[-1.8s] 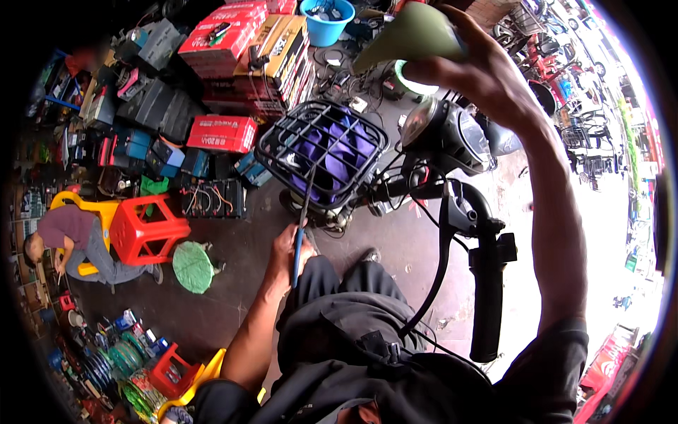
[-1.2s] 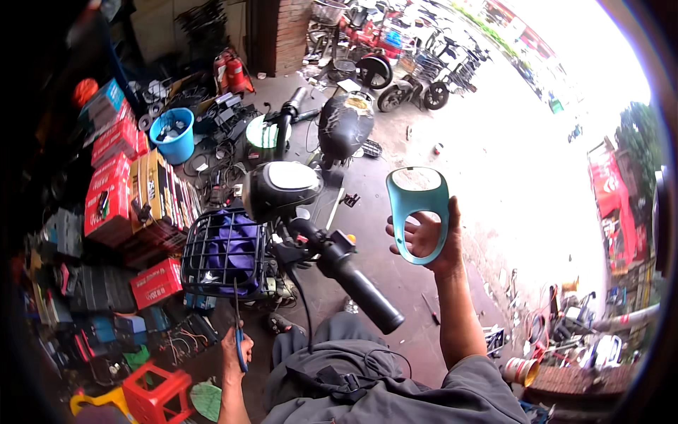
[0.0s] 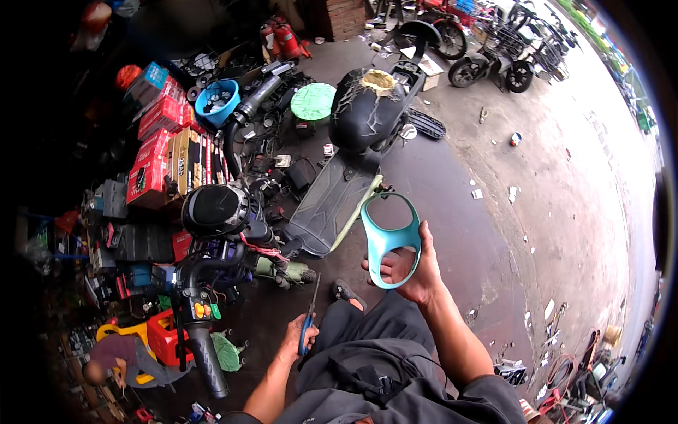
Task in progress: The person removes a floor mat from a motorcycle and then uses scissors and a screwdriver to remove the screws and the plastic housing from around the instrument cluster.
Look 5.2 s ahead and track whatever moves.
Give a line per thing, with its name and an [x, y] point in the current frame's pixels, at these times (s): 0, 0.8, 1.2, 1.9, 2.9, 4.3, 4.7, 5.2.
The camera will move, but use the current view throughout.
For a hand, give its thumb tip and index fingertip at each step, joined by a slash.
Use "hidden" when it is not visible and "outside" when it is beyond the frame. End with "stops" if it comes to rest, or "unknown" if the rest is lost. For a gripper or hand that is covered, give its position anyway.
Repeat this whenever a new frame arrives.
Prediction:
green plastic housing with teal inside: [391, 237] [332, 200] [337, 195] stops
blue-handled scissors: [309, 316] [318, 230] [321, 219] hidden [322, 227] stops
left hand: [318, 331]/[315, 317] [328, 242]/[321, 242] [330, 237]/[312, 229] [310, 322]/[302, 320] [286, 325]/[276, 321] [247, 240]/[242, 239] [293, 238]/[291, 239] [307, 242]/[291, 236]
right hand: [428, 222]/[380, 237] [348, 215]/[332, 192] [357, 214]/[346, 189] [301, 229]/[297, 221] [258, 187]/[252, 185] [332, 211]/[328, 212] [313, 204]/[307, 206] [296, 225]/[289, 232]

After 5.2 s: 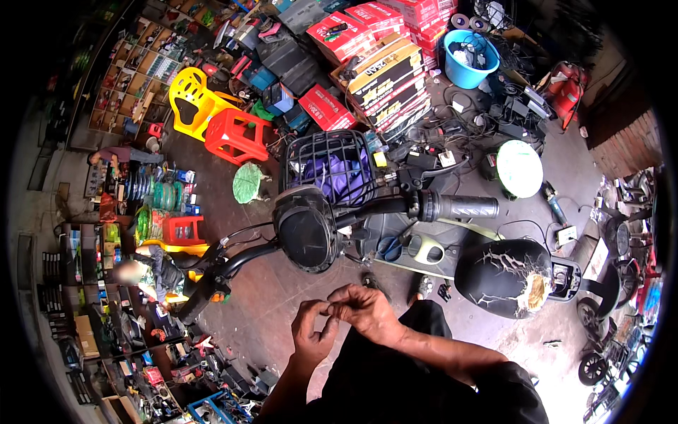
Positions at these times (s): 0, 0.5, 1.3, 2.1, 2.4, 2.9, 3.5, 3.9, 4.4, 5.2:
left hand: [330, 314]/[326, 305] [316, 326]/[316, 323] [360, 414]/[360, 410] outside/[364, 423] outside outside outside outside outside outside
right hand: [334, 310]/[329, 302] [350, 305]/[346, 292] [351, 357]/[351, 351] [282, 393]/[282, 389] [278, 399]/[278, 395] [284, 403]/[285, 400] outside [273, 413]/[273, 409] [247, 384]/[249, 382] [249, 396]/[250, 395]

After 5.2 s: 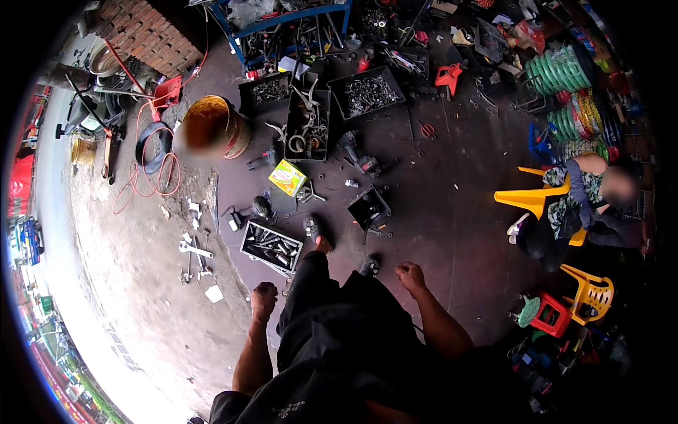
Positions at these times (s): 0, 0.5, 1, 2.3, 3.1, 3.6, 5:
left hand: [274, 288]/[276, 288] [304, 281]/[302, 280] [308, 278]/[308, 278] [306, 252]/[303, 251] [245, 246]/[246, 247] [200, 227]/[201, 229] [141, 144]/[141, 145]
right hand: [396, 268]/[396, 269] [355, 278]/[359, 278] [387, 254]/[390, 253] [378, 217]/[382, 215] [375, 167]/[379, 168] [341, 152]/[344, 154] [236, 103]/[243, 107]

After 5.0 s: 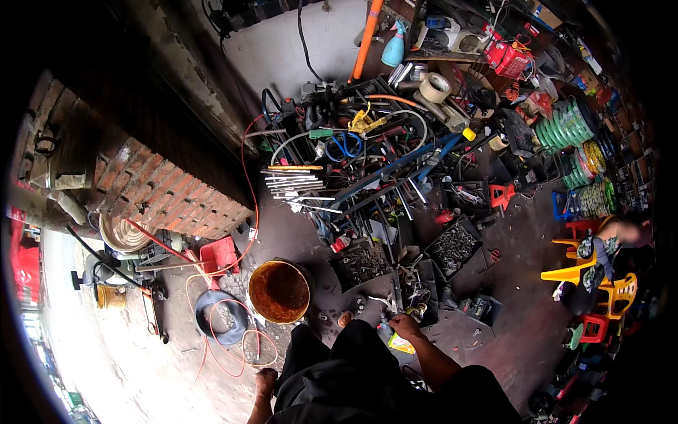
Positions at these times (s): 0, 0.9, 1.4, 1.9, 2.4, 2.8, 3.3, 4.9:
left hand: [276, 374]/[277, 375] [263, 274]/[264, 272] [314, 283]/[315, 278] [352, 298]/[351, 294] [407, 289]/[408, 288] [420, 293]/[423, 292] [418, 296]/[421, 293] [436, 309]/[436, 306]
right hand: [388, 323]/[392, 322] [334, 334]/[339, 334] [283, 353]/[281, 349] [367, 359]/[364, 359] [417, 330]/[414, 334] [419, 326]/[415, 327] [418, 326]/[415, 327] [421, 335]/[419, 331]

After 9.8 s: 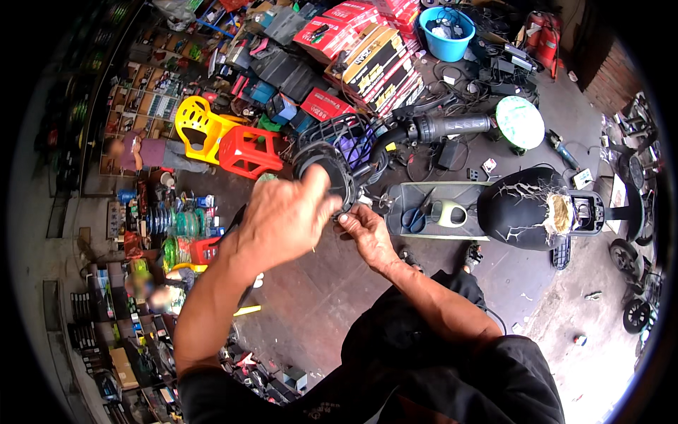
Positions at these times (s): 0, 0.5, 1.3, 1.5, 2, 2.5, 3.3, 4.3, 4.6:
left hand: [328, 202]/[314, 192] [334, 197]/[316, 185] [334, 194]/[313, 178] [338, 198]/[320, 176] [333, 203]/[320, 182] [329, 195]/[324, 175] [329, 188]/[319, 168] [317, 185]/[305, 182] [291, 200]/[277, 202]
right hand: [342, 216]/[343, 220] [349, 225]/[357, 225] [320, 205]/[319, 195] [323, 206]/[322, 194] [320, 210]/[322, 197] [309, 213]/[314, 195] [332, 200]/[337, 187] [351, 227]/[347, 214] [352, 226]/[342, 219]

